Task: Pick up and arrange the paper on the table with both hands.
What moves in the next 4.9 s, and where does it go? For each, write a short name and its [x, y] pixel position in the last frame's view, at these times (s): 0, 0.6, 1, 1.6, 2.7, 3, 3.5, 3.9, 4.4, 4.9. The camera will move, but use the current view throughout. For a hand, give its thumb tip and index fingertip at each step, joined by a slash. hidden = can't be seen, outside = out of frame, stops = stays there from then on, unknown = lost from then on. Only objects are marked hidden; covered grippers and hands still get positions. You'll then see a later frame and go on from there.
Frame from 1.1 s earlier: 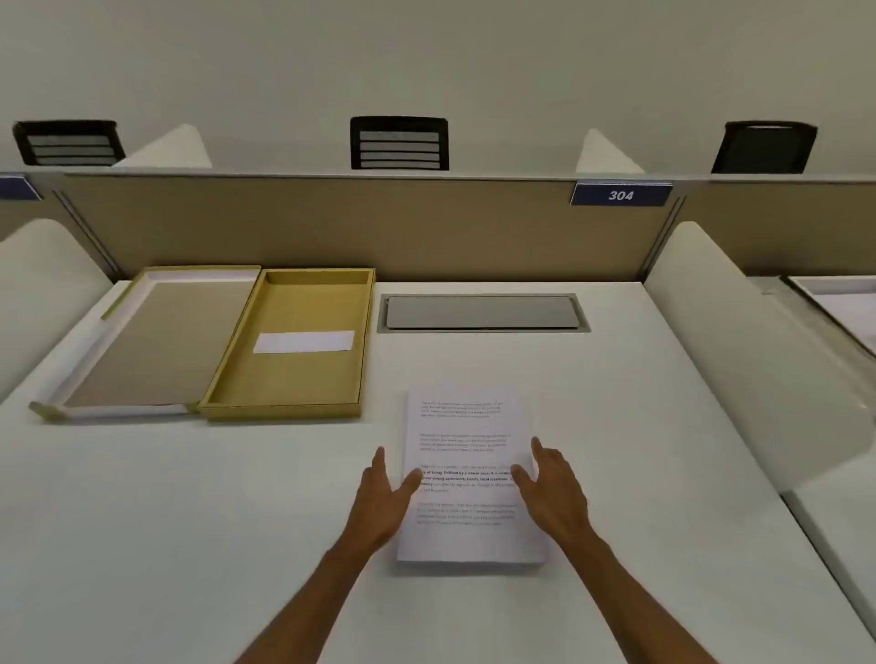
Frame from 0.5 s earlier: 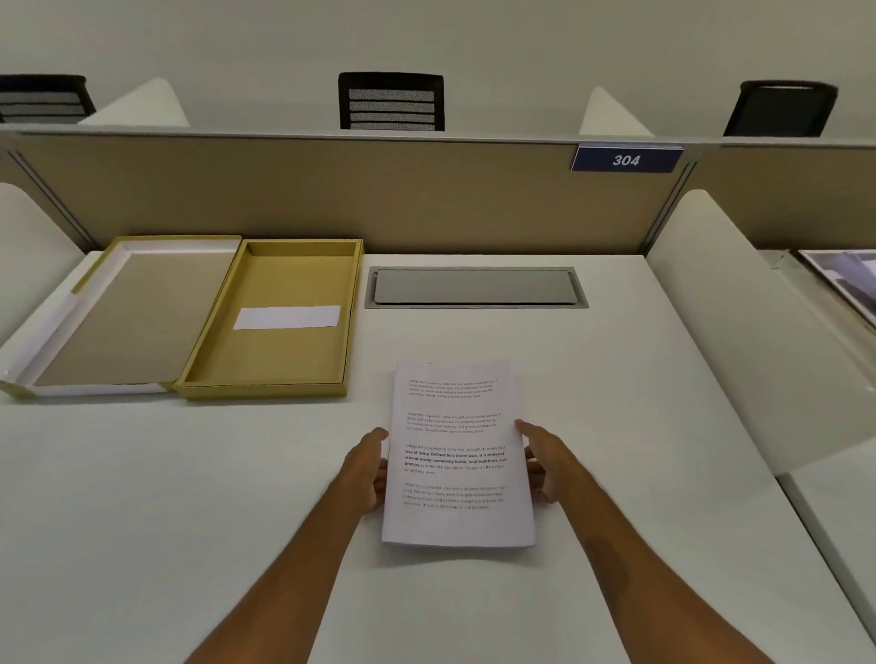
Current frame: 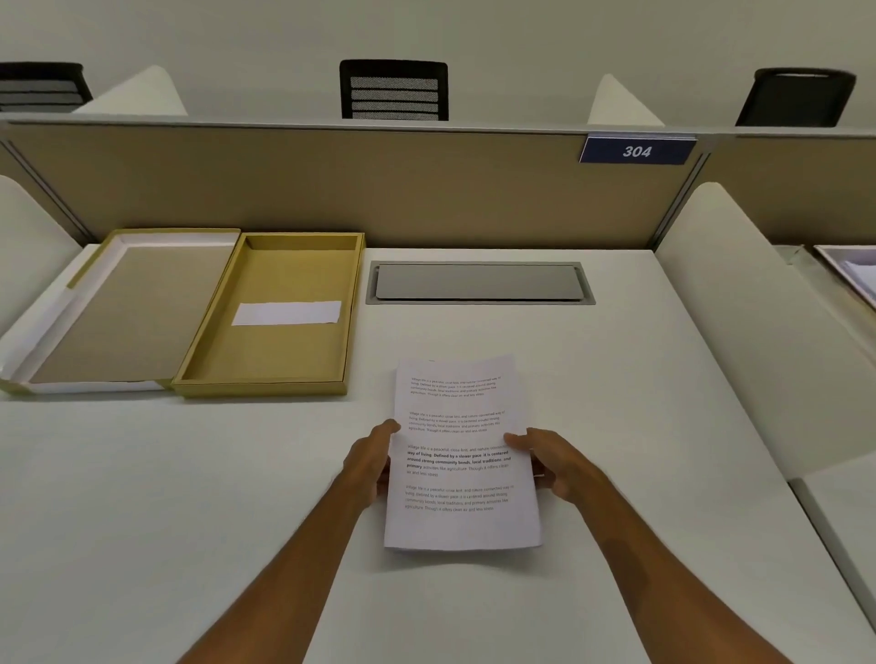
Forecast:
stack of printed white paper: [460, 455] [462, 453] [453, 387] [451, 418] [449, 407] [446, 404] [450, 414] [448, 420] [443, 415] [355, 403]
left hand: [397, 426]/[405, 453] [423, 435]/[421, 434] [396, 421]/[388, 403] [392, 453]/[378, 424] [351, 358]/[367, 369] [357, 349]/[370, 363] [377, 440]/[378, 415] [380, 452]/[376, 423] [374, 460]/[377, 437] [291, 401]/[292, 391]
right hand: [505, 440]/[502, 442] [497, 448]/[494, 425] [500, 430]/[501, 406] [494, 456]/[493, 433] [540, 351]/[534, 358] [527, 352]/[531, 349] [512, 435]/[512, 409] [512, 439]/[511, 415] [508, 448]/[501, 424] [418, 399]/[414, 387]

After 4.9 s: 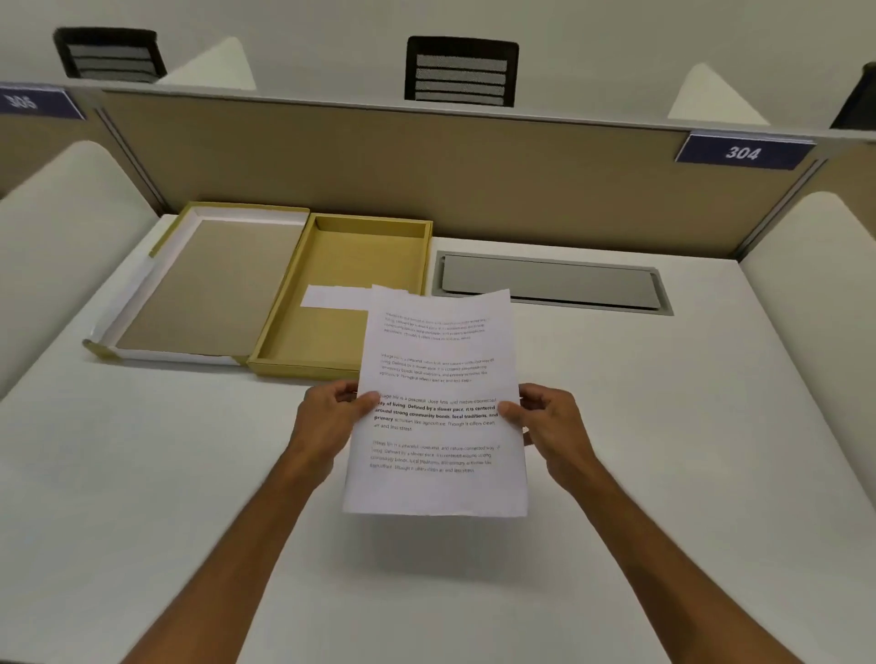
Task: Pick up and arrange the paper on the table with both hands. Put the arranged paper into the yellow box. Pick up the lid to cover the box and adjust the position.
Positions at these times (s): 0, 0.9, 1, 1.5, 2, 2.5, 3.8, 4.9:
stack of printed white paper: [438, 403] [351, 283] [353, 285] [352, 290] [338, 282] [338, 282] hidden hidden
yellow box lid: [208, 285] [208, 285] [208, 285] [208, 285] [208, 285] [205, 284] [342, 280] [357, 298]
left hand: [376, 395]/[376, 385] [313, 272]/[307, 276] [314, 275]/[307, 277] [314, 283]/[306, 280] [214, 328]/[203, 339] [212, 352]/[203, 356] [277, 362]/[280, 330] [282, 337]/[263, 309]
right hand: [502, 405]/[496, 392] [391, 284]/[399, 290] [392, 286]/[399, 291] [392, 287]/[405, 289] [385, 289]/[392, 281] [329, 326]/[332, 314] [368, 305]/[388, 322] [403, 346]/[430, 337]

